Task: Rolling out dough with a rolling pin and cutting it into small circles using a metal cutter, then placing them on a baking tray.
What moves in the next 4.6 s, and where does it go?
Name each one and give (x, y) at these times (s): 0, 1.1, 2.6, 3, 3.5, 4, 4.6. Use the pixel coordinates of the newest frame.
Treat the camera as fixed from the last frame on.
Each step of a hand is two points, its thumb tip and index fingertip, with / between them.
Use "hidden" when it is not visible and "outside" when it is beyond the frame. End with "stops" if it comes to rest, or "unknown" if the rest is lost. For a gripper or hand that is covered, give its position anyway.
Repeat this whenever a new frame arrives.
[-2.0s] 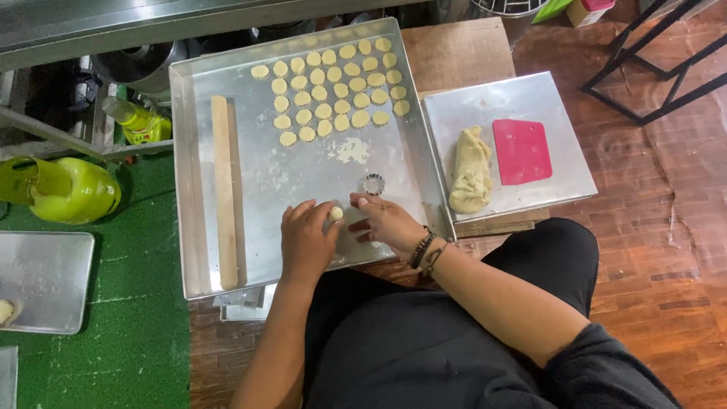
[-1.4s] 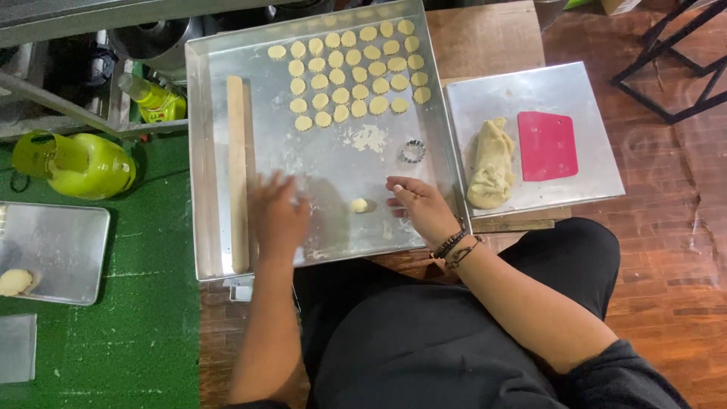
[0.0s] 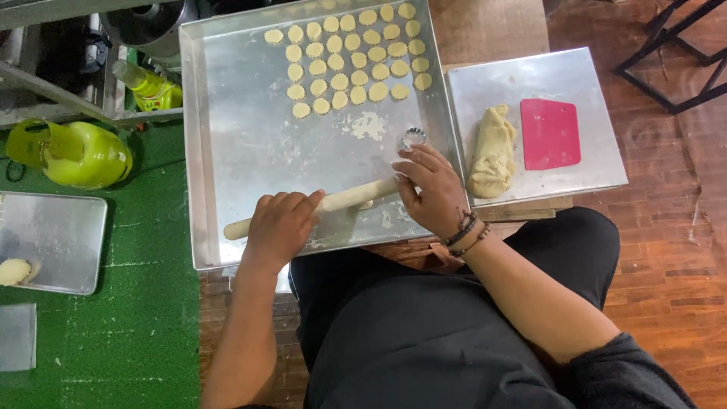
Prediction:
wooden rolling pin: (326, 204) (325, 211) (325, 204) (327, 212) (328, 219) (331, 226) (323, 198)
left hand: (317, 217)/(320, 196) (324, 198)/(304, 175) (324, 188)/(305, 165) (326, 199)/(309, 177) (325, 207)/(308, 182) (323, 214)/(306, 188) (320, 176)/(298, 146)
right hand: (398, 174)/(392, 165) (393, 179)/(380, 173) (371, 185)/(367, 151) (373, 196)/(366, 160) (375, 204)/(368, 168) unknown

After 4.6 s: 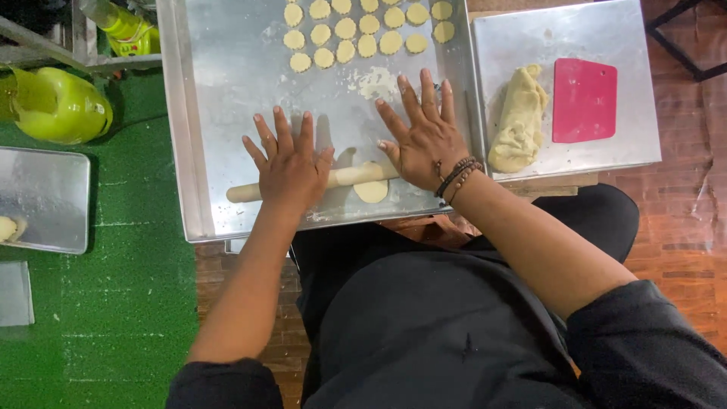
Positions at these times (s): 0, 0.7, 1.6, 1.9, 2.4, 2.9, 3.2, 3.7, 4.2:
wooden rolling pin: (333, 178) (330, 174) (333, 189) (332, 193) (334, 205) (328, 180) (326, 166) (331, 164) (339, 198)
left hand: (329, 151)/(304, 116) (326, 145)/(308, 109) (332, 174)/(315, 142) (331, 183)/(314, 150) (328, 203)/(315, 170) (323, 149)/(302, 122) (317, 123)/(294, 93) (316, 122)/(296, 97) (337, 211)/(330, 184)
right hand: (381, 141)/(382, 98) (383, 143)/(385, 102) (386, 184)/(383, 143) (385, 196)/(378, 155) (384, 218)/(376, 173) (373, 155)/(376, 111) (374, 117)/(384, 82) (381, 114)/(393, 89) (390, 186)/(395, 140)

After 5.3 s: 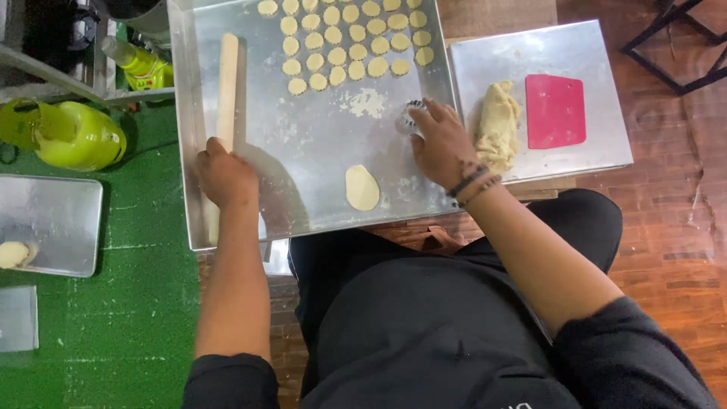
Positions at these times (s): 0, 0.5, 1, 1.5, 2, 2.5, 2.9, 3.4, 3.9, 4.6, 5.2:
fluted round metal cutter: (415, 115) (385, 150) (358, 190) (357, 189) (360, 189) (358, 190) (357, 189) (354, 191) (358, 185) (405, 143) (405, 143)
left hand: (231, 156)/(219, 148) (277, 172)/(272, 159) (345, 204)/(347, 186) (347, 201)/(347, 184) (351, 200)/(351, 192) (351, 201)/(349, 193) (335, 197)/(339, 175) (328, 197)/(335, 176) (330, 196)/(337, 175) (334, 194)/(336, 177) (330, 195)/(333, 180)
right hand: (417, 136)/(410, 110) (380, 165)/(378, 134) (365, 202)/(353, 171) (363, 199)/(359, 179) (368, 198)/(368, 189) (366, 200)/(367, 187) (356, 202)/(354, 177) (355, 201)/(356, 186) (355, 196)/(358, 172) (350, 169)/(360, 171) (352, 189)/(355, 189)

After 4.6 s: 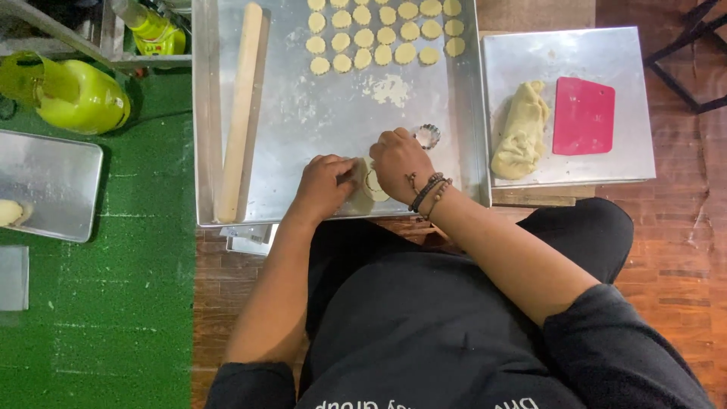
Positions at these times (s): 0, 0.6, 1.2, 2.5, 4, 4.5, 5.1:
small piece of yellow dough: (375, 182) (375, 182) (375, 182) (389, 181) (326, 70) (309, 16) (304, 5)
yellow dough scrap: (375, 194) (372, 191) (442, 172) (455, 177) (462, 170) (465, 174) (454, 169)
left hand: (354, 183)/(356, 166) (350, 184)/(353, 168) (373, 190)/(374, 170) (377, 172)/(391, 177) (316, 64)/(317, 57) (302, 10)/outside (321, 29)/(317, 4)
right hand: (371, 158)/(381, 161) (374, 180)/(376, 180) (451, 155)/(434, 154) (460, 157)/(452, 159) (452, 165)/(453, 156) (449, 175)/(453, 164) (465, 177)/(456, 167)

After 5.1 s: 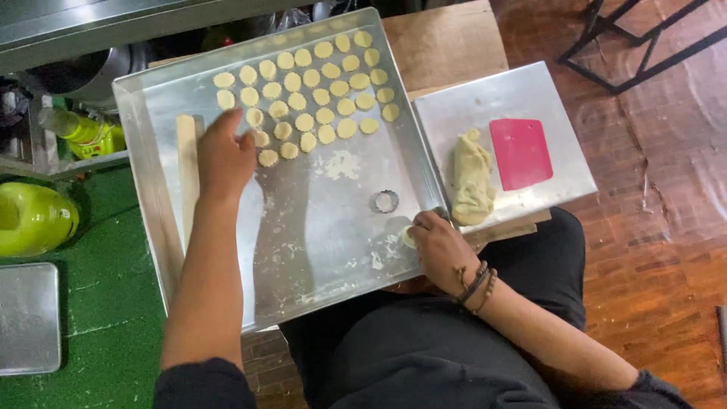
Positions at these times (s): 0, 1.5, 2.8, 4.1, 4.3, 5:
left hand: (252, 134)/(243, 112) (447, 298)/(442, 279) (485, 210)/(493, 187) (430, 247)/(436, 239) (471, 286)/(475, 254) outside/(550, 328)
right hand: (421, 243)/(410, 234) (507, 225)/(498, 190) (509, 215)/(509, 203) (466, 303)/(454, 243) (484, 242)/(446, 212) (480, 303)/(449, 252)

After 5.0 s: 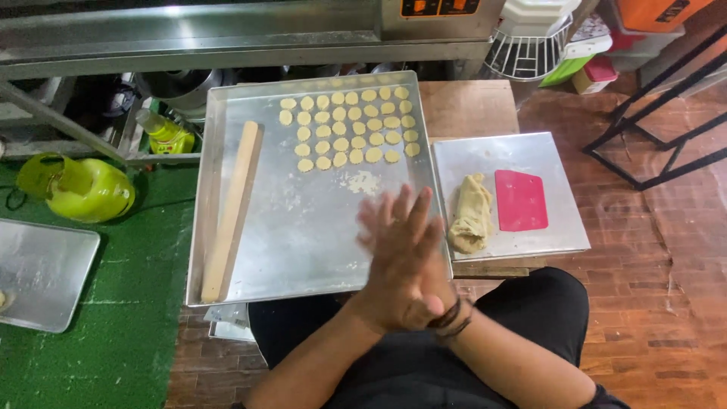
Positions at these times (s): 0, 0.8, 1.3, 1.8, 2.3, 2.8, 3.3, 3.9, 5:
left hand: (444, 316)/(443, 218) (421, 284)/(415, 194) (434, 286)/(424, 202) (424, 278)/(413, 193) (452, 300)/(440, 214) (430, 281)/(415, 197) (448, 289)/(430, 209) (423, 259)/(402, 187) (447, 287)/(430, 209)
right hand: (420, 244)/(404, 204) (393, 282)/(379, 246) (444, 240)/(402, 192) (386, 283)/(382, 274) (382, 274)/(381, 239) (408, 267)/(385, 250) (419, 240)/(403, 210) (433, 221)/(386, 205) (424, 212)/(382, 191)

